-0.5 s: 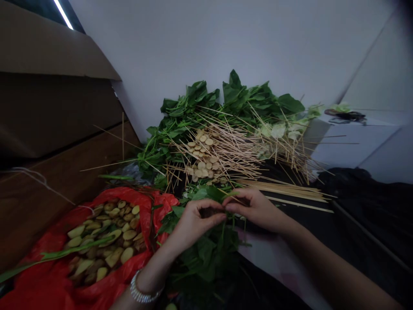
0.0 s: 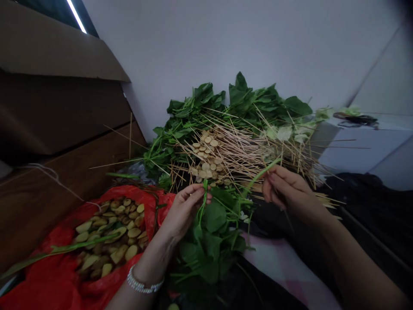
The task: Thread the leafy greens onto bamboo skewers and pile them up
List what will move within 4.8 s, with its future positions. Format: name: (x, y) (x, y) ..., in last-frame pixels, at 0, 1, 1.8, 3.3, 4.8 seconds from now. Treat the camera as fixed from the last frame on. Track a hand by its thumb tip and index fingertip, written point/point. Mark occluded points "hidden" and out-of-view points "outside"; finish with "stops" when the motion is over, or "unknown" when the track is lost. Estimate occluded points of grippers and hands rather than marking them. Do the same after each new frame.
bamboo skewer: (279, 194) (229, 205) (249, 201) (226, 205) (266, 194)
bunch of leafy green stems: (236, 202) (216, 217) (219, 207) (211, 223) (296, 160)
left hand: (207, 189)/(207, 189) (213, 196)/(209, 193) (209, 190)/(211, 200) (206, 194)/(203, 192) (231, 218)/(236, 213)
right hand: (268, 174)/(257, 179) (226, 206)/(224, 216) (243, 184)/(238, 188) (229, 207)/(218, 207) (260, 170)/(255, 174)

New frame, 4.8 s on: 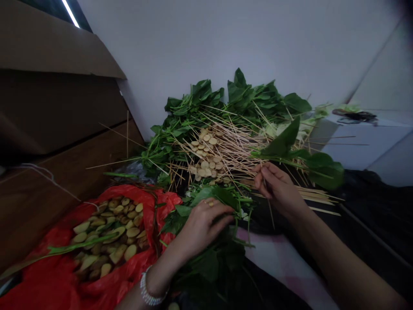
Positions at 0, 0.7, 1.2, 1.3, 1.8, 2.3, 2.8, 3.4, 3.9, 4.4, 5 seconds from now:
bamboo skewer: (267, 191) (261, 196) (231, 201) (229, 202) (227, 203) (228, 202) (227, 202) (226, 202) (225, 202) (224, 205) (265, 197)
bunch of leafy green stems: (297, 157) (286, 164) (211, 219) (209, 220) (209, 220) (208, 218) (209, 221) (209, 221) (208, 223) (208, 225) (238, 183)
left hand: (232, 216)/(236, 211) (191, 181)/(196, 176) (198, 188)/(199, 177) (201, 189)/(200, 178) (206, 187)/(208, 182) (180, 179)/(174, 173) (208, 190)/(206, 187) (208, 191)/(208, 190) (211, 193)/(209, 195) (216, 198)/(213, 200) (192, 182)/(197, 185)
right hand: (260, 167)/(255, 172) (250, 176)/(243, 180) (231, 201)/(225, 207) (229, 203)/(223, 209) (229, 204)/(223, 211) (229, 203)/(224, 209) (229, 204)/(222, 209) (227, 203)/(221, 209) (225, 204)/(219, 209) (224, 207)/(220, 214) (253, 174)/(252, 181)

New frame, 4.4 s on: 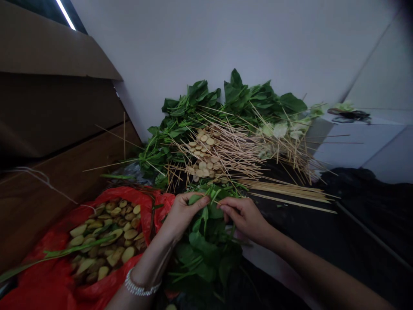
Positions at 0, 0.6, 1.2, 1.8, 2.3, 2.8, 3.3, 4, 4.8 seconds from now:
bamboo skewer: (221, 205) (261, 196) (264, 197) (265, 197) (264, 197) (242, 200) (227, 203) (225, 203) (266, 196)
bunch of leafy green stems: (205, 226) (235, 183) (253, 171) (250, 173) (249, 175) (225, 215) (212, 224) (210, 223) (257, 165)
left hand: (213, 198)/(211, 200) (189, 183)/(194, 186) (218, 212)/(222, 206) (183, 188)/(183, 171) (217, 218)/(221, 215) (200, 189)/(201, 184) (202, 191)/(202, 187) (205, 194)/(202, 190) (206, 197)/(207, 198)
right hand: (221, 207)/(217, 214) (249, 174)/(248, 181) (257, 172)/(261, 172) (256, 172)/(256, 173) (253, 174)/(254, 175) (235, 197)/(237, 207) (225, 205)/(228, 217) (222, 206)/(228, 221) (262, 166)/(265, 168)

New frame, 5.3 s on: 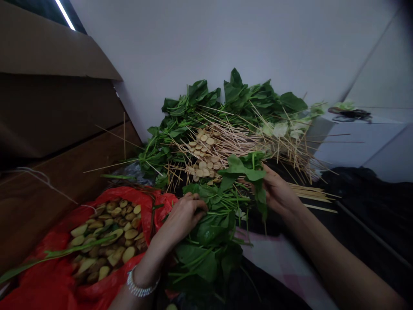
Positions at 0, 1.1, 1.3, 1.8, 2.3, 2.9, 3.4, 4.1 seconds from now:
bamboo skewer: (263, 198) (228, 204) (228, 204) (226, 206) (247, 207) (262, 195) (259, 198) (254, 204)
bunch of leafy green stems: (248, 172) (206, 234) (206, 234) (205, 233) (207, 224) (233, 176) (226, 181) (217, 213)
left hand: (205, 211)/(209, 214) (205, 194)/(205, 190) (205, 195)/(204, 190) (206, 195)/(204, 193) (201, 188)/(205, 187) (222, 211)/(220, 214) (192, 181)/(194, 194) (197, 189)/(192, 180)
right hand: (253, 172)/(253, 169) (224, 206)/(225, 215) (223, 207)/(225, 216) (221, 209)/(225, 217) (231, 192)/(231, 201) (256, 170)/(255, 175) (252, 172)/(250, 177) (241, 185)/(242, 193)

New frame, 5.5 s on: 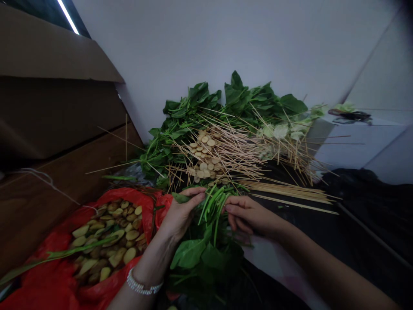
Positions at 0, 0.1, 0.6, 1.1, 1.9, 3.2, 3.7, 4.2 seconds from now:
bamboo skewer: (227, 207) (227, 207) (226, 207) (225, 207) (260, 197) (261, 206) (228, 207) (226, 207)
bunch of leafy green stems: (206, 237) (207, 237) (207, 234) (206, 234) (227, 180) (236, 230) (207, 234) (206, 234)
left hand: (208, 194)/(205, 190) (208, 195)/(204, 190) (206, 194)/(198, 178) (206, 193)/(199, 180) (199, 188)/(198, 177) (198, 189)/(200, 187) (204, 192)/(203, 189) (206, 193)/(207, 192)
right hand: (225, 208)/(225, 216) (224, 209)/(224, 216) (223, 208)/(223, 216) (223, 209)/(223, 216) (252, 173)/(252, 179) (251, 194)/(247, 201) (225, 209)/(223, 218) (224, 209)/(221, 218)

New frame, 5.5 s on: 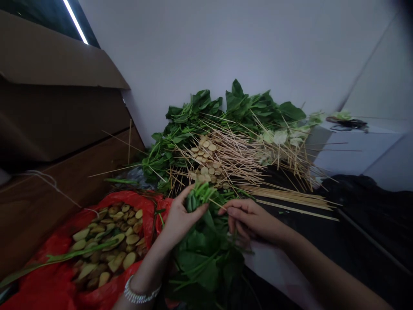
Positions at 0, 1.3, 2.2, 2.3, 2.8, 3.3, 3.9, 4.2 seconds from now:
bamboo skewer: (223, 208) (185, 130) (188, 148) stops
bunch of leafy green stems: (203, 222) (167, 111) (174, 121) stops
bamboo skewer: hidden hidden hidden hidden (288, 195) (292, 194) (275, 208) (249, 201)
left hand: (210, 204)/(203, 184) (201, 198)/(193, 178) (206, 199)/(208, 192) (207, 200)/(209, 198) (207, 199)/(209, 196) (215, 208)/(215, 212) (223, 223)/(224, 225) (213, 204)/(214, 201)
right hand: (226, 209)/(220, 215) (191, 135)/(189, 139) (257, 185)/(254, 188) (265, 194)/(264, 198) (274, 200)/(271, 202) (278, 201)/(274, 201) (247, 205)/(240, 205) (243, 203)/(232, 195)

